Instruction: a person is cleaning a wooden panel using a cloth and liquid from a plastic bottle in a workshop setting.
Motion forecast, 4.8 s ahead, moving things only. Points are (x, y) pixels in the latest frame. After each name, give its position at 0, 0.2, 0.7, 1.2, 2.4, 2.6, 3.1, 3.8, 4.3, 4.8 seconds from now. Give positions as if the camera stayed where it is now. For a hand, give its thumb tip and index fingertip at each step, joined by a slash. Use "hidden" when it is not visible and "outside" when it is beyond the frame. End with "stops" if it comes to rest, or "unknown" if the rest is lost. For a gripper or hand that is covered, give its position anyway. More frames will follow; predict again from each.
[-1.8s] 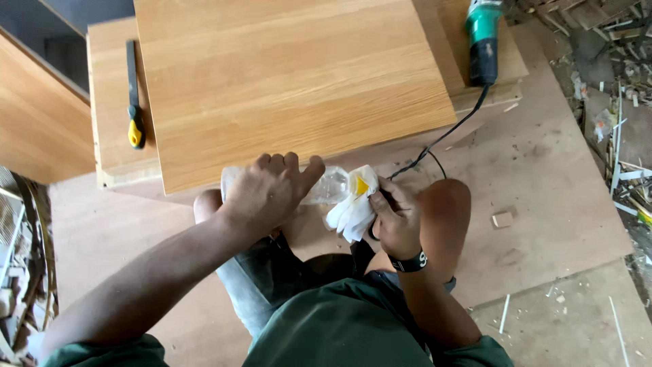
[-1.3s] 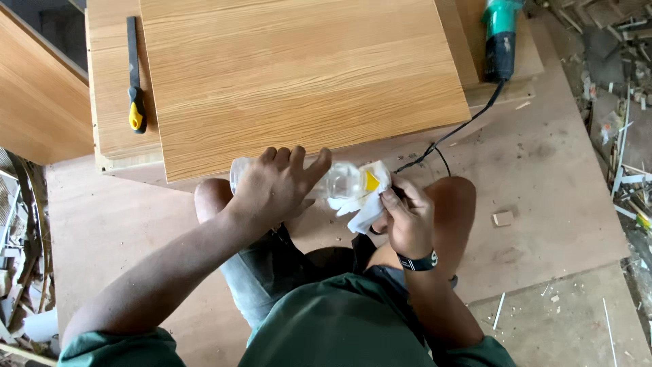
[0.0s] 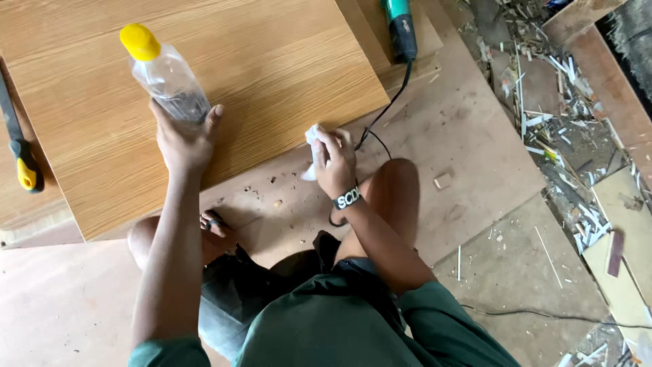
white cloth: (315, 152) (320, 156) (305, 151) (327, 148) (311, 141) (313, 164) (321, 144) (315, 157) (356, 148) (332, 155)
left hand: (221, 109)/(156, 90) (222, 109)/(158, 89) (232, 113)/(162, 85) (230, 117)/(162, 85) (272, 156)/(272, 117) (273, 155)/(272, 115) (272, 152)/(272, 116) (273, 152)/(272, 117) (270, 153)/(272, 116) (268, 155)/(273, 118)
right hand: (320, 139)/(320, 130) (339, 128)/(338, 121) (309, 143)/(304, 135) (346, 127)/(340, 128) (322, 139)/(318, 139) (325, 134)/(322, 133) (330, 132)/(330, 130) (333, 131)/(331, 130) (383, 107)/(382, 106) (381, 109)/(380, 107)

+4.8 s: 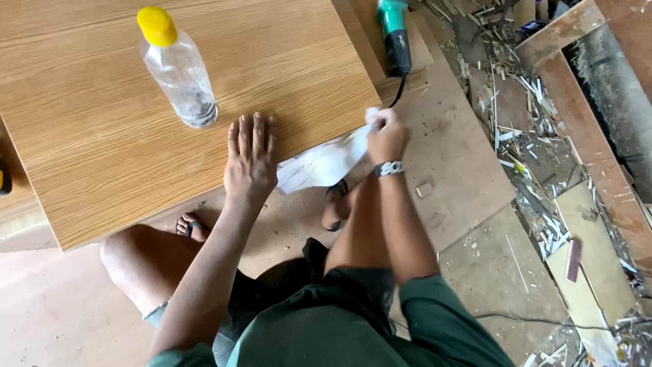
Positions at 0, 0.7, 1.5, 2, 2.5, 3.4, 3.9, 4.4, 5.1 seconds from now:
white cloth: (326, 162) (338, 155) (342, 156) (329, 160) (325, 158) (337, 157) (353, 189) (358, 190) (343, 147)
left hand: (263, 161)/(270, 123) (269, 161)/(271, 124) (267, 161)/(270, 124) (265, 159)/(268, 121) (268, 161)/(269, 123) (302, 151)/(284, 123) (367, 115)/(370, 98) (379, 118)/(377, 103) (306, 162)/(299, 140)
right hand: (377, 119)/(376, 118) (386, 116)/(384, 115) (377, 109)/(377, 108) (371, 118)/(366, 114) (349, 132)/(343, 131) (378, 116)/(378, 116) (390, 169)/(389, 171) (389, 168)/(391, 169) (357, 104)/(354, 104)

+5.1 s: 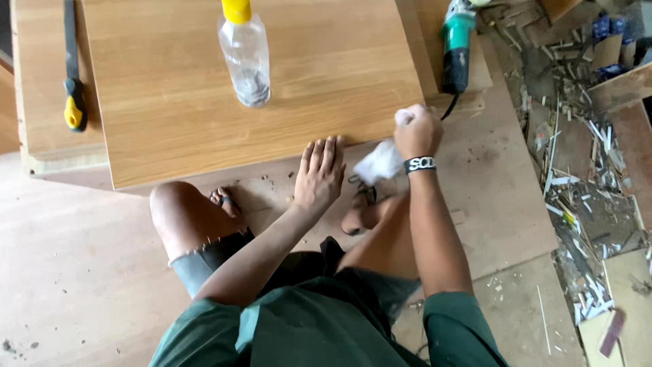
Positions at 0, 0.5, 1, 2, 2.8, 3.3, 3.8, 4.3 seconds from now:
white cloth: (382, 158) (370, 169) (363, 159) (350, 172) (383, 161) (389, 159) (376, 167) (385, 157)
left hand: (343, 164)/(341, 141) (328, 161)/(331, 134) (328, 161)/(332, 132) (329, 165)/(330, 134) (337, 170)/(336, 134) (372, 176)/(388, 134) (361, 167)/(369, 117) (367, 181)/(377, 133)
right hand: (405, 118)/(402, 118) (385, 131)/(384, 127) (385, 129)/(382, 130) (362, 137)/(359, 136) (427, 113)/(425, 110) (415, 122)/(412, 118) (394, 140)/(391, 136) (402, 130)/(398, 122)

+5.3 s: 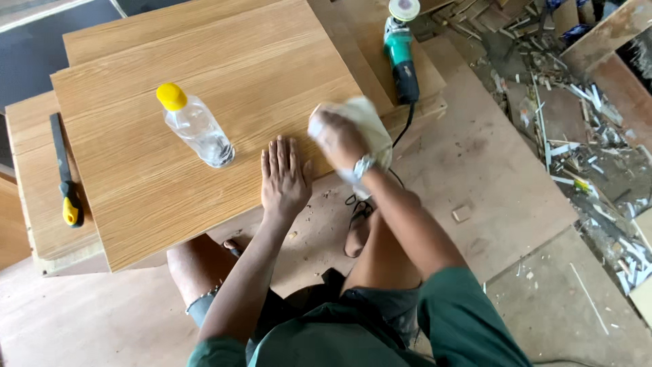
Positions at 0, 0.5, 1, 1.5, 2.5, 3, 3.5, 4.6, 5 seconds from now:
white cloth: (365, 131) (343, 151) (257, 193) (365, 167) (387, 189) (361, 170) (372, 176) (367, 172) (365, 175)
left hand: (311, 164)/(293, 142) (296, 202)/(272, 166) (183, 256)/(118, 235) (304, 194)/(293, 165) (366, 155)/(372, 144) (305, 178)/(315, 156) (308, 174)/(314, 157) (309, 174)/(314, 159) (312, 178)/(314, 163)
right hand: (333, 127)/(328, 111) (297, 171)/(291, 148) (174, 236)/(165, 225) (365, 130)/(362, 119) (406, 173)/(411, 167) (379, 141)/(375, 138) (387, 136)/(388, 136) (384, 137)/(385, 140) (387, 141)/(389, 144)

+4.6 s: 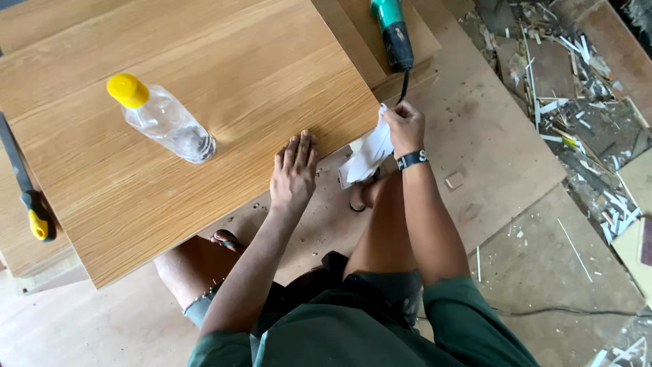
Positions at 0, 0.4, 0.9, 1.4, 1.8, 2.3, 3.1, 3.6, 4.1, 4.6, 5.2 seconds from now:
white cloth: (368, 152) (367, 155) (370, 154) (373, 153) (376, 153) (375, 155) (334, 216) (330, 206) (322, 212) (310, 208) (306, 214)
wood-grain panel: (181, 114) (181, 114) (181, 114) (181, 114) (181, 114) (185, 116) (150, 147) (141, 158) stops
left hand: (309, 160)/(313, 143) (313, 164)/(314, 148) (309, 161)/(314, 145) (305, 165)/(314, 145) (306, 166)/(316, 148) (313, 162)/(320, 142) (253, 215)/(259, 194) (290, 202)/(281, 181) (272, 207)/(264, 168) stops
right hand: (384, 113)/(386, 116) (388, 117)/(390, 120) (388, 118)/(391, 125) (383, 110)/(385, 115) (387, 112)/(388, 116) (391, 122)/(392, 125) (353, 193)/(350, 191) (327, 187)/(329, 179) (326, 181)/(327, 184) (306, 189)/(305, 190) (303, 188)/(305, 190)

